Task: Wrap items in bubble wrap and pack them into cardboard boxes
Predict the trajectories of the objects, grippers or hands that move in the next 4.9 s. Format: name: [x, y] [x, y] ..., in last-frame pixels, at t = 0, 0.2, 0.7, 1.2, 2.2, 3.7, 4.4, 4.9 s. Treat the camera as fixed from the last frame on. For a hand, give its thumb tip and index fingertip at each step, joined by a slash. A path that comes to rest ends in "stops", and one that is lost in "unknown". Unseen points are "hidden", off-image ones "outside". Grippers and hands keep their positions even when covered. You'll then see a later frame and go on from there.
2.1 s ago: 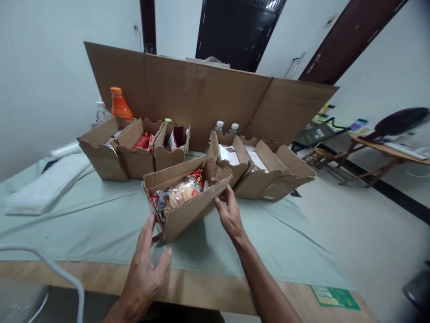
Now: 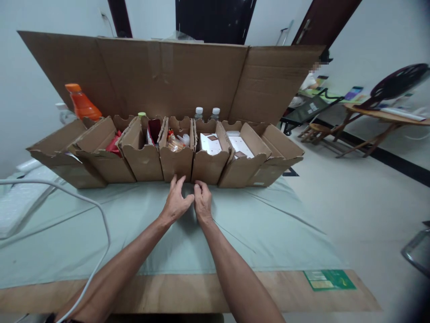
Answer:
cardboard box with clear biscuit packet: [177, 151] [178, 150] [178, 139] stops
cardboard box with white and maroon bag: [145, 151] [145, 151] [144, 148] [144, 166] [197, 193] [212, 193] [225, 175] [225, 175]
left hand: [191, 195]/[186, 176] [192, 195]/[188, 176] [109, 239]/[113, 226] [106, 241]/[109, 227] [160, 219]/[158, 198] [169, 217]/[168, 199] [154, 233]/[155, 208] [84, 257]/[89, 237]
right hand: [197, 185]/[193, 182] [197, 184]/[192, 182] [155, 164]/[153, 147] [143, 187]/[141, 190] [220, 219]/[219, 201] unknown

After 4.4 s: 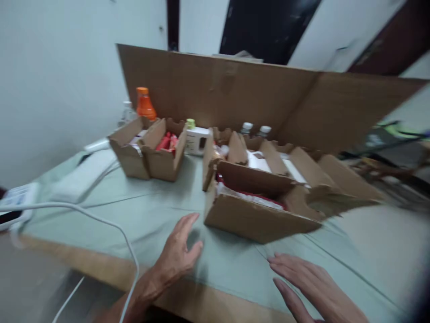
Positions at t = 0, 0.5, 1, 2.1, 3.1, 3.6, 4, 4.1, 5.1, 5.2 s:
bubble wrap sheet: [84, 175] [84, 175] [90, 168] [170, 276] [166, 251] [177, 230] [176, 228] [175, 229] [171, 237] [175, 232]
left hand: [195, 242]/[198, 216] [129, 244]/[137, 227] [131, 245]/[137, 228] [176, 255]/[180, 227] [146, 244]/[158, 242] [155, 243]/[154, 249] [152, 250]/[154, 249] [152, 254]/[158, 245] [157, 252]/[164, 246] [160, 240]/[165, 229]
right hand: [282, 279]/[271, 268] [133, 218]/[122, 222] [76, 173]/[73, 175] [193, 236]/[193, 212] [184, 272]/[168, 261] [191, 244]/[197, 222] [175, 269]/[171, 253] [177, 263]/[170, 254] [182, 252]/[175, 243] [183, 251]/[177, 240]

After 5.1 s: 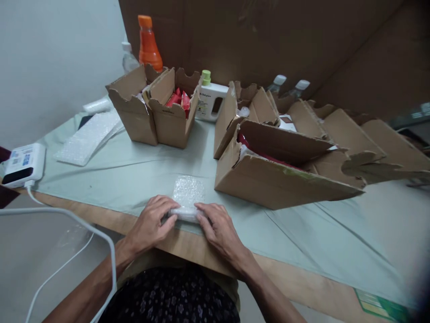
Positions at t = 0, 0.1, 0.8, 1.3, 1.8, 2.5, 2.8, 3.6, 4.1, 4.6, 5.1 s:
cardboard box with white and maroon bag: [282, 168] [282, 168] [282, 168] [282, 168] [283, 172] [285, 171] [285, 168] [291, 171] [245, 208] [247, 207] [222, 189]
bubble wrap sheet: [187, 201] [190, 197] [188, 213] [250, 224] [276, 157] [257, 162] [259, 162] [222, 114] stops
left hand: [174, 213]/[180, 208] [176, 203]/[181, 193] [188, 218]/[188, 208] [228, 215]/[221, 183] [256, 172]/[269, 162] [257, 171]/[269, 161] [255, 171]/[268, 160] [241, 178]/[225, 141] [199, 214]/[194, 194] [198, 199]/[199, 175] [191, 213]/[176, 185]
right hand: [200, 215]/[192, 207] [200, 214]/[194, 204] [202, 223]/[197, 214] [289, 242]/[285, 230] [304, 152]/[299, 152] [294, 157]/[285, 162] [297, 154]/[288, 155] [390, 207]/[379, 198] [286, 246]/[288, 226] [265, 261]/[274, 240] [245, 224]/[245, 200]

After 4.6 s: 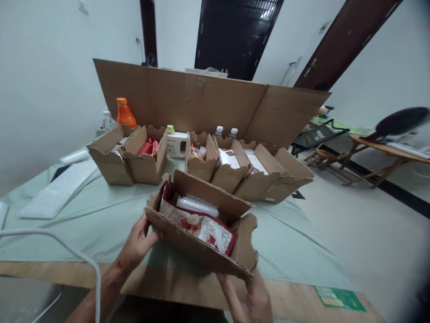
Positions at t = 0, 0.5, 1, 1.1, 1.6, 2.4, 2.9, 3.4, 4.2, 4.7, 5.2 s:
cardboard box with white and maroon bag: [200, 224] [183, 214] [183, 186] [180, 184] [174, 169] [171, 152] stops
cardboard box with red snack packets: [146, 155] [146, 155] [146, 155] [146, 155] [146, 155] [146, 155] [147, 153] [159, 224] [202, 191] [203, 187] [203, 187]
bubble wrap sheet: [59, 189] [59, 189] [59, 189] [59, 189] [59, 189] [59, 189] [59, 189] [59, 189] [59, 189] [59, 189] [64, 181]
left hand: [164, 226]/[166, 205] [161, 241]/[148, 218] unknown
right hand: [223, 271]/[228, 250] [206, 241]/[206, 220] [195, 233]/[198, 213] [192, 235]/[194, 214] [184, 218]/[186, 198] [184, 220]/[178, 213] [147, 161]/[142, 157] [204, 227]/[197, 223] [225, 215]/[223, 207] [224, 221]/[224, 220] unknown

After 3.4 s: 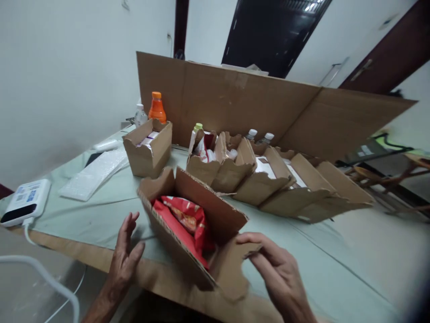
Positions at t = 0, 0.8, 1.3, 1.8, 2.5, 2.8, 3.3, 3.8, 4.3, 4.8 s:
cardboard box with red snack packets: [191, 231] [234, 200] [236, 196] stops
bubble wrap sheet: [93, 174] [93, 174] [93, 174] [98, 170] [192, 246] [196, 242] [198, 247] [174, 273] [169, 247] [164, 234]
left hand: [140, 239]/[130, 216] [202, 220]/[193, 196] [111, 201]/[110, 190] [79, 181]/[82, 184] outside/[228, 322] [170, 254]/[174, 240] [160, 230]/[161, 226] [166, 191]/[166, 176] [154, 272]/[161, 246] [152, 260]/[152, 232]
right hand: [245, 246]/[235, 239] [257, 230]/[254, 220] [252, 236]/[250, 234] unknown

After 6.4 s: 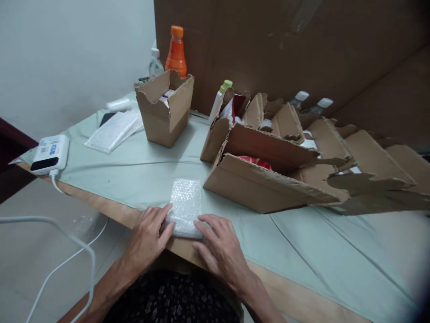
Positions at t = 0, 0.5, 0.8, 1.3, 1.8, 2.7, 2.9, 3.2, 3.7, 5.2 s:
cardboard box with red snack packets: [269, 170] [269, 170] [269, 170] [269, 170] [269, 170] [269, 170] [269, 170] [269, 170] [269, 170] [242, 212]
bubble wrap sheet: [185, 210] [184, 212] [185, 213] [192, 241] [217, 239] [292, 177] [292, 178] [293, 179] stops
left hand: [171, 220]/[173, 206] [172, 217]/[174, 202] [168, 228]/[155, 201] [188, 233]/[174, 206] [206, 227]/[193, 201] unknown
right hand: [196, 236]/[191, 221] [194, 231]/[191, 217] [197, 228]/[191, 218] [210, 261]/[215, 220] [235, 249]/[236, 224] [299, 173]/[295, 175] [287, 176]/[282, 180] [288, 176]/[281, 180] [374, 241]/[362, 228] [262, 267]/[268, 249]

